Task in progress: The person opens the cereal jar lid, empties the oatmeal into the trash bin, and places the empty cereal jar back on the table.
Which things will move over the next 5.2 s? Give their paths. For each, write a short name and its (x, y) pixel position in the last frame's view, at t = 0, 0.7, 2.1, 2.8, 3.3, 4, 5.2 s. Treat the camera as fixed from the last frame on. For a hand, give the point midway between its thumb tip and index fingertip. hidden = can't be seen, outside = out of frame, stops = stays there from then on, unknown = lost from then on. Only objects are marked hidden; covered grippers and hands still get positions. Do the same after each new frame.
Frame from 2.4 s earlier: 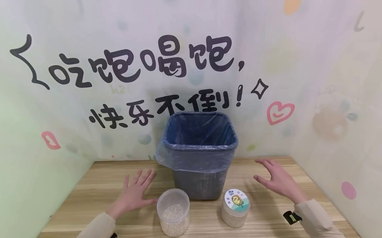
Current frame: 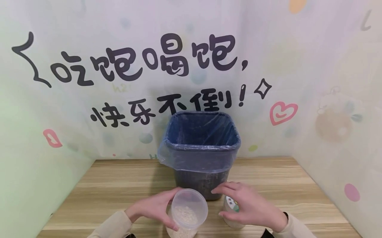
clear plastic oatmeal jar: (184, 219) (191, 217) (190, 213) (190, 213) (190, 217) (190, 222) (185, 214)
translucent round jar lid: (189, 208) (203, 208) (205, 207) (205, 208) (208, 212) (207, 217) (202, 211)
left hand: (184, 210) (198, 209) (200, 207) (202, 209) (203, 214) (202, 217) (198, 211)
right hand: (215, 202) (202, 208) (199, 206) (199, 208) (200, 213) (198, 224) (199, 205)

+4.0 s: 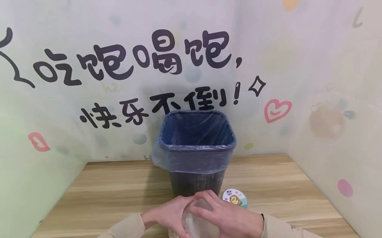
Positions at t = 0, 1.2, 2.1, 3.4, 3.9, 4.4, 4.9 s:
clear plastic oatmeal jar: (186, 224) (181, 217) (180, 218) stops
translucent round jar lid: (203, 219) (198, 213) (198, 213) (194, 212) (197, 210) (196, 215) (196, 214)
left hand: (199, 218) (194, 213) (193, 215) (189, 214) (190, 212) (190, 216) (190, 213)
right hand: (195, 227) (195, 207) (190, 214) (191, 219) (190, 207) (188, 217) (190, 219)

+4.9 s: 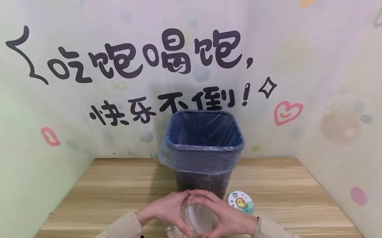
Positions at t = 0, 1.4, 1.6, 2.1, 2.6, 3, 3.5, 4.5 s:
clear plastic oatmeal jar: (182, 218) (156, 197) (155, 196) (156, 199) (152, 196) (149, 195) (145, 195) (146, 197)
translucent round jar lid: (201, 216) (193, 222) (193, 222) (192, 223) (194, 221) stops
left hand: (195, 214) (158, 197) (157, 196) (158, 197) (154, 195) (150, 191) stops
right hand: (195, 220) (184, 227) (184, 228) (184, 228) (203, 213) (239, 184) (245, 142) (234, 129)

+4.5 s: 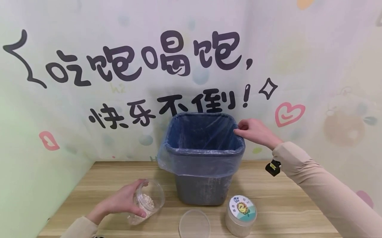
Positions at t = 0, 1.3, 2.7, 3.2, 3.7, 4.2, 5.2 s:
clear plastic oatmeal jar: (146, 202) (132, 149) (161, 115) (159, 116) (161, 115) (163, 114) (164, 115)
left hand: (147, 196) (136, 145) (167, 114) (166, 115) (168, 114) (171, 114) (174, 115)

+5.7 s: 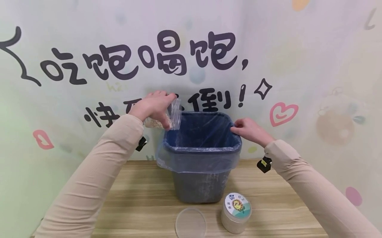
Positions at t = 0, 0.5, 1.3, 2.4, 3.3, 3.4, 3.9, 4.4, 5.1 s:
clear plastic oatmeal jar: (162, 113) (161, 113) (164, 113) (164, 112) (166, 113) (166, 113) (167, 113) stops

